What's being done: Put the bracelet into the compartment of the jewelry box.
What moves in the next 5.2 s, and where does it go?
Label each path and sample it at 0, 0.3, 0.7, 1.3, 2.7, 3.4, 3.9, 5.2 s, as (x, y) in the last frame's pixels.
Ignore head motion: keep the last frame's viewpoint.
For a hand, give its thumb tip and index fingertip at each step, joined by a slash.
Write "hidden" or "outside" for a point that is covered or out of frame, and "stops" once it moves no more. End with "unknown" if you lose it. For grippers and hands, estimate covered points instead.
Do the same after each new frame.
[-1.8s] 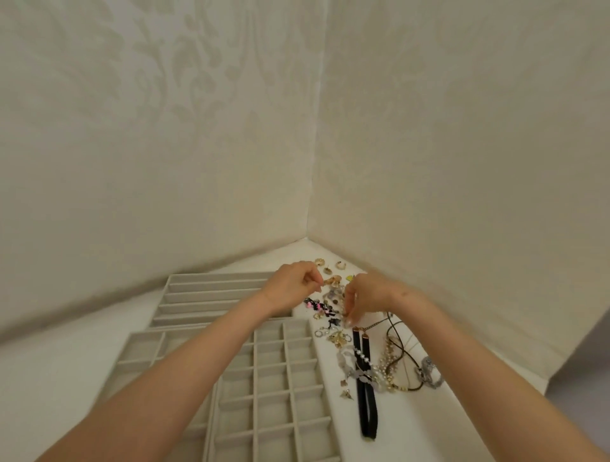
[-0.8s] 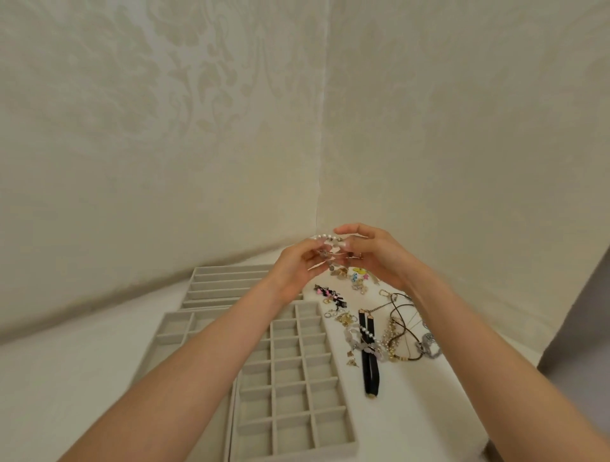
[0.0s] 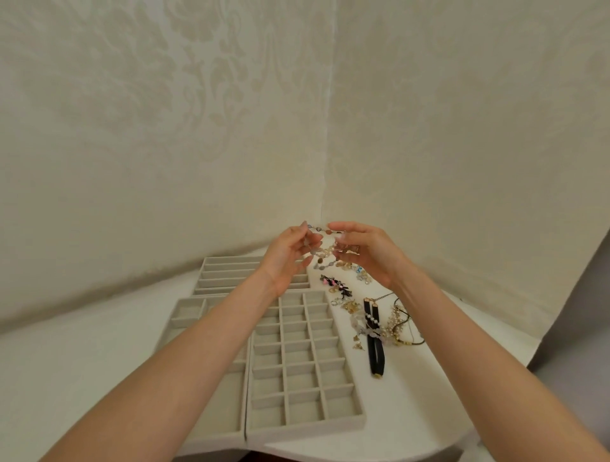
multicolored bead bracelet: (322, 244) (313, 241) (315, 248) (274, 244) (217, 340) stops
white pearl bracelet: (368, 325) (368, 325) (368, 325) (368, 325) (369, 327) (367, 315) (363, 275) (244, 323)
left hand: (310, 223)/(309, 233) (295, 216)/(297, 225) (310, 236)/(289, 250) (266, 231)/(272, 232) (326, 297)/(329, 295) (353, 305)/(350, 281) (357, 290)/(360, 276) (248, 320)/(268, 319)
right hand: (335, 241)/(325, 229) (322, 244)/(318, 248) (337, 212)/(334, 222) (297, 246)/(291, 244) (363, 325)/(377, 317) (358, 292)/(371, 293) (350, 243)/(355, 247) (318, 297)/(312, 297)

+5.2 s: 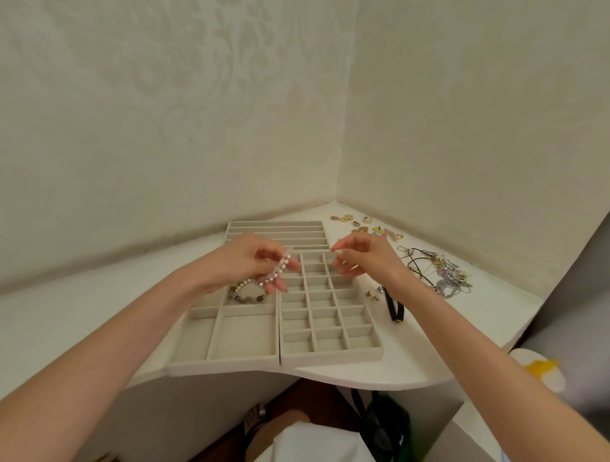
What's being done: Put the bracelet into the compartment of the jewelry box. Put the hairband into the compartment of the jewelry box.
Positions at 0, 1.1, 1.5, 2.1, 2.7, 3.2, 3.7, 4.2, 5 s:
white pearl bracelet: (274, 271) (250, 336) stops
black ribbon hairband: (394, 305) (394, 305) (400, 290) (367, 219) (309, 185) (275, 210) (272, 220) (255, 223) (255, 223)
left hand: (278, 268)/(295, 268) (320, 252)/(324, 248) (346, 254)/(350, 249) (366, 240)/(365, 235) (279, 185)/(286, 187) (243, 210)/(248, 206) (246, 217)/(248, 216) (238, 212)/(246, 212) (356, 246)/(362, 247)
right hand: (339, 254)/(334, 253) (385, 280)/(405, 279) (389, 277)/(404, 276) (371, 205)/(373, 210) (347, 202)/(335, 200) (317, 211)/(314, 209) (322, 219)/(309, 217) (327, 215)/(316, 213) (427, 277)/(407, 274)

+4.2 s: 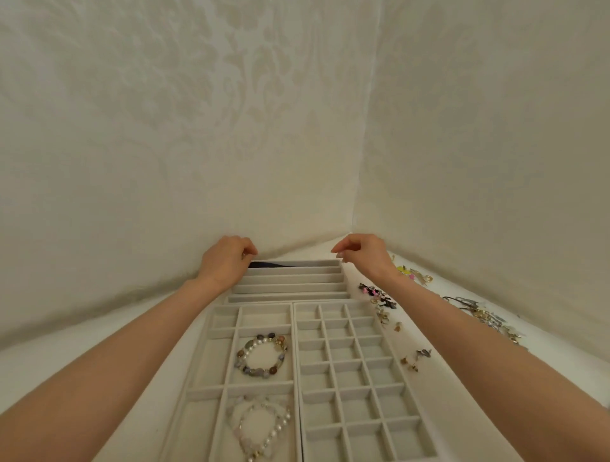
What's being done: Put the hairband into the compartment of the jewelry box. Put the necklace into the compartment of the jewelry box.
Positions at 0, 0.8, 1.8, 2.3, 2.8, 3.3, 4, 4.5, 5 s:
thin pearl necklace: hidden (455, 348) (453, 324) (419, 304) (414, 274) (381, 269) (337, 266) (308, 262) (294, 259)
dark cord necklace: (463, 335) (463, 335) (483, 338) (500, 353) (477, 354) stops
left hand: (246, 251)/(255, 251) (389, 302)/(395, 302) (451, 332)/(452, 324) (414, 284)/(423, 291) (408, 254)/(424, 255) (384, 229)/(379, 253) (314, 243)/(322, 234) (289, 248)/(291, 261) (250, 257)/(248, 256)
right hand: (347, 256)/(336, 254) (472, 337)/(448, 334) (447, 308)/(456, 305) (449, 307)/(450, 314) (421, 289)/(412, 286) (395, 280)/(382, 267) (378, 242)/(370, 243) (344, 231)/(338, 235) (337, 249)/(341, 253)

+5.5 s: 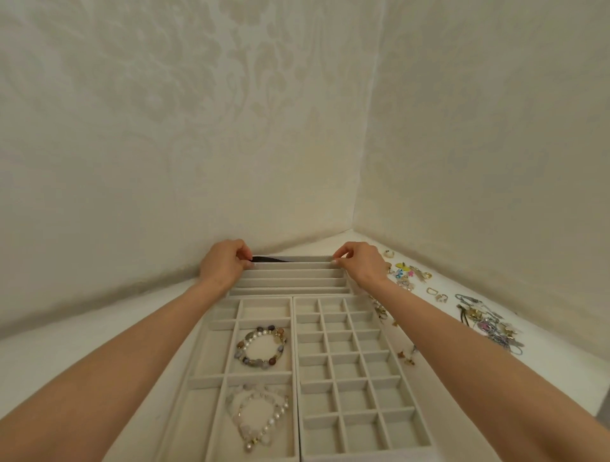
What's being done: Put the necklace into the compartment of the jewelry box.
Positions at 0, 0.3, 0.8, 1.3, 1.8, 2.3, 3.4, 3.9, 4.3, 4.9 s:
dark cord necklace: (464, 317) (464, 317) (464, 317) (479, 359) (479, 345) (485, 334) (456, 288) (420, 292) (394, 280) (385, 262)
left hand: (250, 262)/(250, 259) (263, 255)/(264, 253) (388, 305)/(387, 298) (416, 313)/(425, 308) (429, 316)/(422, 293) (427, 283)/(433, 297) (405, 266)/(417, 279) (361, 254)/(368, 246) (330, 254)/(328, 246) (333, 283)/(342, 273)
right hand: (336, 259)/(335, 258) (340, 256)/(338, 257) (412, 285)/(410, 282) (435, 338)/(443, 338) (449, 311)/(455, 311) (448, 273)/(441, 269) (459, 279)/(453, 273) (449, 278)/(440, 271) (432, 270)/(433, 267) (403, 204)/(395, 209)

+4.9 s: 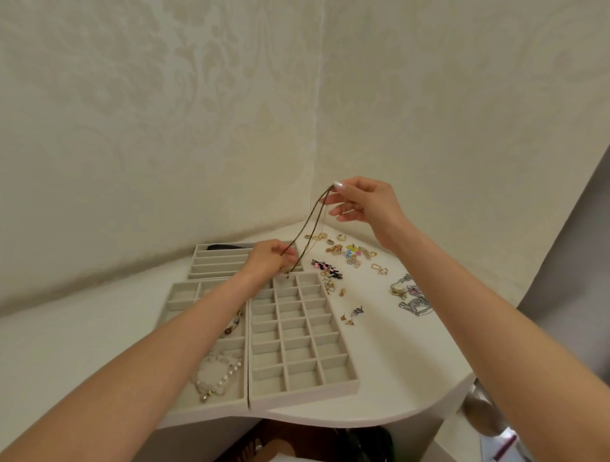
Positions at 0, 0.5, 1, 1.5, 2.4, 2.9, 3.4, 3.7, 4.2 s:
dark cord necklace: (308, 229) (307, 226) (314, 213) (288, 232) (259, 259) (253, 260) hidden hidden hidden
left hand: (286, 263)/(295, 254) (311, 240)/(325, 250) (301, 250)/(311, 256) (258, 248)/(263, 245) (218, 258)/(217, 257) (215, 246)/(216, 255) (217, 244)/(209, 252) (215, 242)/(205, 251) (291, 247)/(289, 247)
right hand: (337, 187)/(332, 192) (331, 174)/(324, 180) (348, 163)/(341, 166) (340, 206)/(336, 197) (296, 242)/(292, 239) (287, 249)/(277, 244) (301, 236)/(293, 240) (295, 244)/(291, 246) (322, 245)/(315, 245)

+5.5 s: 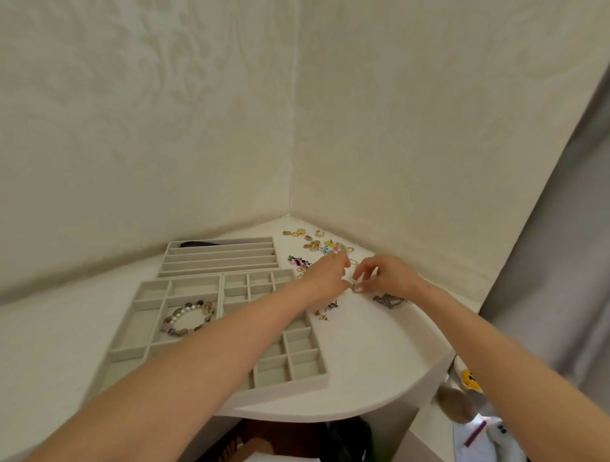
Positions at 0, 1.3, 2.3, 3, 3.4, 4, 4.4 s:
silver necklace with pink charm: hidden (358, 285) (349, 290) (345, 286) (343, 281) (340, 263) (316, 230)
left hand: (349, 282)/(348, 264) (352, 267)/(350, 270) (342, 264)/(341, 278) (342, 245)/(345, 251) (331, 233)/(337, 237) (313, 242)/(315, 248) (277, 222)/(295, 234)
right hand: (355, 291)/(354, 279) (363, 248)/(352, 251) (368, 258)/(367, 249) (361, 268)/(337, 257) (357, 243)/(352, 251) (371, 213)/(362, 220) (354, 211)/(347, 216)

